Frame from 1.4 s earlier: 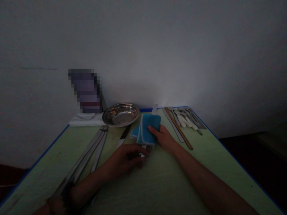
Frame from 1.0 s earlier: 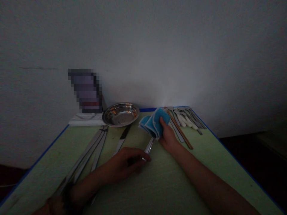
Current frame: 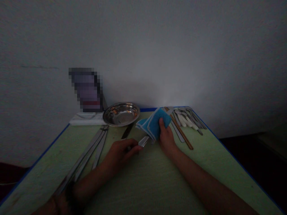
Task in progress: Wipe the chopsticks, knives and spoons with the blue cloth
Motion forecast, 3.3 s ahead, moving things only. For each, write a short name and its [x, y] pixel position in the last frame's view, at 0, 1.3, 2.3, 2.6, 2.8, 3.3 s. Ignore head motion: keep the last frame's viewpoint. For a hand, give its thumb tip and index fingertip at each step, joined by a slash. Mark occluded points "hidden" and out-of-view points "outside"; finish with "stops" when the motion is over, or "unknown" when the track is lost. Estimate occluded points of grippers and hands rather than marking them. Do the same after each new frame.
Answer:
blue cloth: [154, 124] [156, 122] [162, 121] [146, 129] [150, 126] [168, 120]
steel table knife: [148, 137] [147, 144] [144, 149] [139, 144] [143, 143] [148, 144]
left hand: [141, 147]/[137, 152] [141, 164]/[131, 175] [140, 166]/[136, 174] [141, 154]/[137, 163] [142, 156]/[135, 166] [142, 162]/[133, 172]
right hand: [160, 120]/[155, 120] [155, 122]/[153, 120] [165, 117]/[163, 116] [145, 130]/[144, 126] [150, 125]/[148, 123] [168, 116]/[166, 118]

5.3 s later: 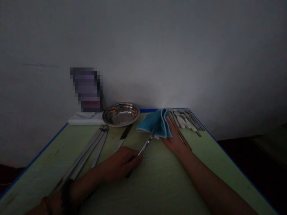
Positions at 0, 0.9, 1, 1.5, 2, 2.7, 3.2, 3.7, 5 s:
blue cloth: [156, 124] [155, 125] [155, 124] [155, 123] [155, 124] [158, 122] [146, 133] [158, 124] [150, 132]
steel table knife: [148, 142] [149, 145] [148, 144] [147, 143] [148, 145] [150, 144] [146, 145] [152, 150] [147, 149]
left hand: [143, 158]/[135, 170] [144, 160]/[135, 172] [144, 159]/[135, 171] [144, 160]/[135, 171] [144, 160]/[136, 171] [144, 160]/[135, 173] [145, 155]/[140, 165] [138, 188]/[133, 183] [136, 179]/[135, 179]
right hand: [162, 123]/[162, 120] [164, 117]/[160, 117] [164, 118]/[161, 117] [160, 118]/[159, 118] [160, 119]/[158, 118] [167, 116]/[159, 118] [155, 124]/[152, 133] [167, 118]/[161, 120] [156, 122]/[152, 122]

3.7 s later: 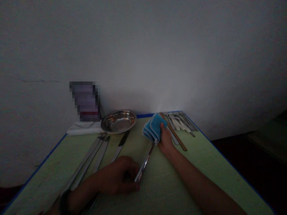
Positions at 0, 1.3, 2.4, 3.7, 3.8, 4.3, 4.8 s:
blue cloth: [154, 128] [147, 136] [146, 139] [156, 129] stops
left hand: [138, 188]/[133, 185] [135, 181]/[135, 182] [138, 173]/[137, 176] [136, 177]/[133, 178] [136, 176]/[134, 178] [134, 176]/[133, 178] [141, 172]/[134, 178]
right hand: [161, 122]/[157, 124] [151, 127]/[149, 127] [150, 129]/[147, 130] [161, 122]/[161, 121] [161, 122]/[160, 121] [165, 122]/[160, 122] [168, 123]/[163, 123]

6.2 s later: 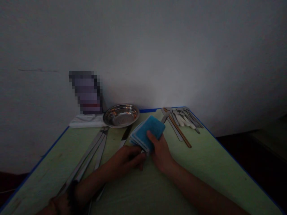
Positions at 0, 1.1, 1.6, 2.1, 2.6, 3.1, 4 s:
blue cloth: [148, 134] [156, 130] [172, 120] [165, 124] [158, 128] [156, 146] [159, 121]
steel table knife: [151, 140] [151, 146] [160, 140] [154, 142] [153, 143] [126, 125] [119, 121]
left hand: [145, 156]/[141, 168] [143, 168]/[134, 177] [141, 167]/[132, 172] [145, 166]/[135, 174] [145, 157]/[139, 169] [124, 127]/[125, 136] [105, 119]/[103, 130]
right hand: [150, 131]/[152, 126] [161, 127]/[157, 133] [175, 115]/[172, 116] unknown

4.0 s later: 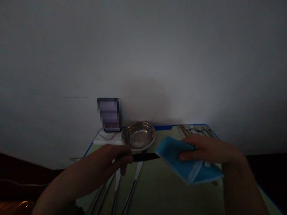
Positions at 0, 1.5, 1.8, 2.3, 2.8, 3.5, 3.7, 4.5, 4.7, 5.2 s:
blue cloth: [186, 161] [198, 147] [200, 150] [203, 162] [202, 161] [204, 157] [205, 157] [204, 158] [204, 157] [188, 161]
steel table knife: [143, 157] [162, 149] [166, 150] [162, 157] [161, 160] [163, 156] [164, 157] [164, 157] [164, 157] [162, 158]
left hand: [132, 157]/[129, 167] [138, 156]/[132, 165] [138, 161]/[136, 166] [145, 162]/[139, 167] [144, 160]/[140, 170] [137, 162]/[136, 172] [135, 164]/[135, 174] [140, 161]/[135, 175] [138, 161]/[132, 176] [156, 162]/[151, 170]
right hand: [180, 159]/[181, 161] [197, 148]/[188, 144] [200, 150]/[188, 143] [197, 158]/[191, 156] [197, 158]/[192, 158] [200, 156]/[195, 153] [201, 155]/[197, 153] [200, 156]/[193, 152] [200, 155]/[193, 152] [181, 157]/[184, 160]

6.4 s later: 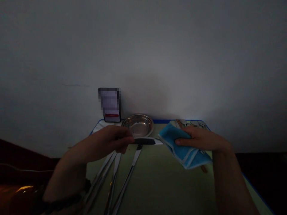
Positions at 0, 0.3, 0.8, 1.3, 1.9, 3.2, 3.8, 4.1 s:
blue cloth: [183, 146] [165, 145] [164, 121] [181, 115] [169, 119] [183, 129] [171, 132] [173, 127]
steel table knife: [153, 142] [143, 133] [156, 138] [161, 135] [156, 136] [160, 145] [164, 133] [163, 136]
left hand: [134, 139]/[126, 148] [143, 135]/[135, 144] [157, 152]/[152, 159] [151, 148]/[145, 158] [151, 150]/[147, 156] [158, 156]/[150, 172] [163, 152]/[156, 161] [161, 148]/[152, 156]
right hand: [176, 143]/[177, 146] [158, 142]/[159, 144] [167, 114]/[163, 119] [183, 110]/[180, 114] [175, 112]/[170, 114] [187, 114]/[184, 125] [177, 116]/[174, 128] [179, 115]/[178, 126]

